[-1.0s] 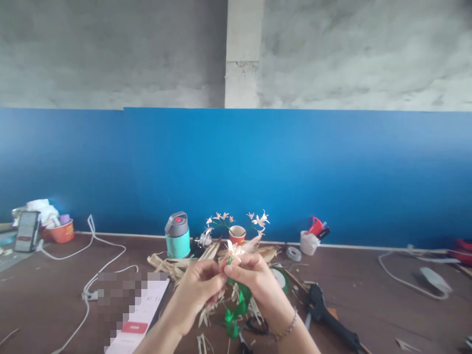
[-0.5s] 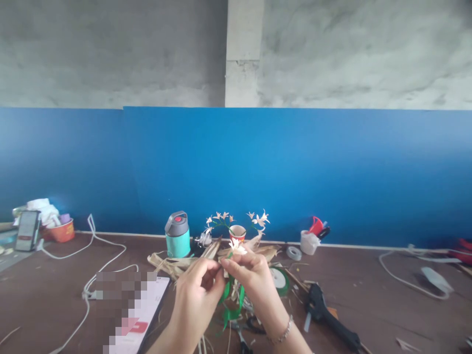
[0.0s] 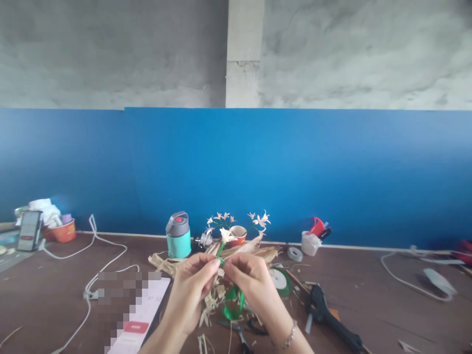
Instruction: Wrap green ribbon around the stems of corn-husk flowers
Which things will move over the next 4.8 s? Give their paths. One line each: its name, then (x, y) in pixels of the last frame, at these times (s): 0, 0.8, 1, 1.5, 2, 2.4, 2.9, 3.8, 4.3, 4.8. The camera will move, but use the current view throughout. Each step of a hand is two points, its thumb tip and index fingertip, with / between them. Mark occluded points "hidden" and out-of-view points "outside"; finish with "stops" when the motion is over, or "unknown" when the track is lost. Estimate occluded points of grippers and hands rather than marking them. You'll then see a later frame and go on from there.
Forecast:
corn-husk flower with green stem: (225, 241) (236, 258) (235, 256) (221, 241) (183, 218) (223, 242) (225, 242) (233, 260) stops
green ribbon: (234, 298) (230, 305) (228, 301) (230, 292) (211, 270) (219, 300) (227, 300) (228, 313) (228, 305) (231, 306)
left hand: (218, 260)/(217, 269) (227, 278)/(221, 285) (223, 275)/(219, 282) (216, 258)/(211, 266) (182, 238)/(177, 247) (215, 258)/(210, 267) (215, 257)/(207, 273) (221, 286)/(215, 290) (220, 279)/(217, 288) (224, 282)/(218, 290)
right hand: (224, 265)/(223, 275) (223, 268)/(225, 269) (222, 265)/(223, 267) (232, 273)/(221, 270) (244, 286)/(244, 299) (217, 270)/(215, 265) (217, 270)/(216, 300) (219, 276)/(222, 277) (221, 266)/(227, 271) (221, 271)/(223, 272)

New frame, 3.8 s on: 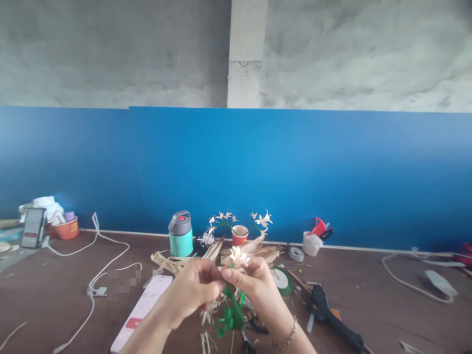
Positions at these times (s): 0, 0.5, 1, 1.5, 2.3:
corn-husk flower with green stem: (237, 259) (241, 256) (238, 256) (239, 254) (232, 243)
green ribbon: (232, 311) (232, 302) (234, 303) (233, 302) (235, 293)
left hand: (224, 284)/(219, 288) (223, 277)/(220, 286) (227, 281)/(222, 288) (226, 275)/(224, 288) (225, 267)/(218, 278)
right hand: (223, 274)/(226, 275) (225, 264)/(231, 270) (225, 269)/(227, 271) (225, 263)/(228, 269) (229, 264)/(226, 261)

